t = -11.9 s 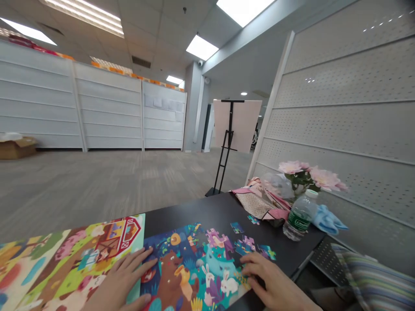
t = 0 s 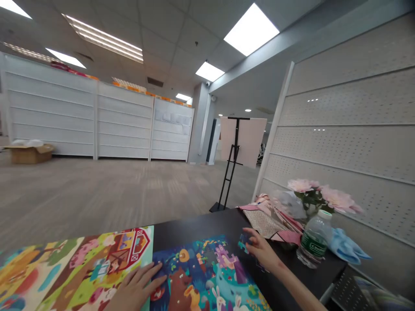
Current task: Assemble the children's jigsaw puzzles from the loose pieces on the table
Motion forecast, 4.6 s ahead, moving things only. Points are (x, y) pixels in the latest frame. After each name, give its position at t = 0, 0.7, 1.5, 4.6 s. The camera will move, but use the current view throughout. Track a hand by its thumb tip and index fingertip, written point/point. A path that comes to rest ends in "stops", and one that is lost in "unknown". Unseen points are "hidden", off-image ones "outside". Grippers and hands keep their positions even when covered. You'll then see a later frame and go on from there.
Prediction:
dark blue forest animal puzzle: (201, 281) (201, 281) (201, 281) (211, 295)
dark blue and teal jigsaw piece: (244, 243) (212, 252) (214, 251) hidden
right hand: (243, 245)/(243, 236) (211, 250)/(216, 247) (212, 255)/(216, 255) outside/(176, 282)

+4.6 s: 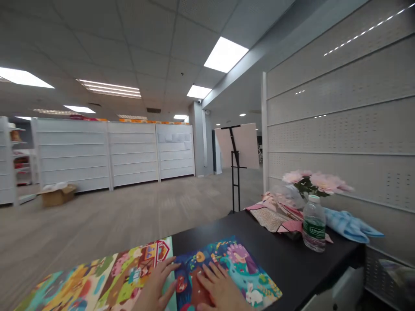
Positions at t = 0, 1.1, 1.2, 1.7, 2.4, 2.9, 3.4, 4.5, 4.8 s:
dark blue forest animal puzzle: (222, 278) (217, 254) (217, 252) (254, 251) (254, 251) (254, 251) (264, 250) (218, 265) (218, 265)
farm puzzle with red barn and cow: (137, 281) (159, 296) (158, 296) (162, 298) (208, 273) (209, 277) (211, 273) (197, 279) (196, 284)
yellow safari puzzle with lion and elephant: (71, 289) (71, 289) (71, 289) (71, 289) outside outside (136, 304) outside outside
left hand: (174, 280)/(180, 267) outside outside outside outside/(133, 290) outside/(168, 282) (142, 310)/(134, 286) outside/(132, 286) outside/(124, 308)

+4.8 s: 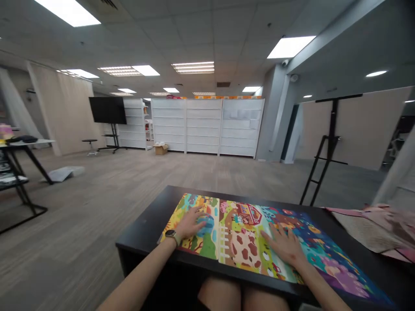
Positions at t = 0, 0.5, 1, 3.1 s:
yellow safari puzzle with lion and elephant: (193, 225) (194, 228) (190, 226) (190, 234)
left hand: (208, 229)/(206, 218) (182, 268)/(184, 234) (175, 252)/(180, 250) (177, 257)/(182, 227)
right hand: (264, 236)/(273, 226) (197, 267)/(199, 242) (195, 254)/(193, 248) (197, 259)/(188, 245)

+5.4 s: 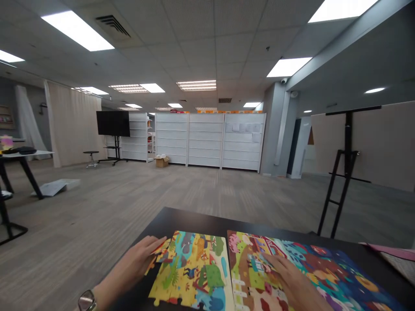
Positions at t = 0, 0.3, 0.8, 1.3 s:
yellow and orange jigsaw piece: (153, 257) (146, 262) stops
left hand: (157, 252)/(173, 240) (185, 288)/(196, 265) (200, 302)/(202, 256) outside/(195, 280)
right hand: (277, 275)/(257, 256) (225, 277)/(206, 263) (203, 291)/(198, 258) (210, 297)/(201, 274)

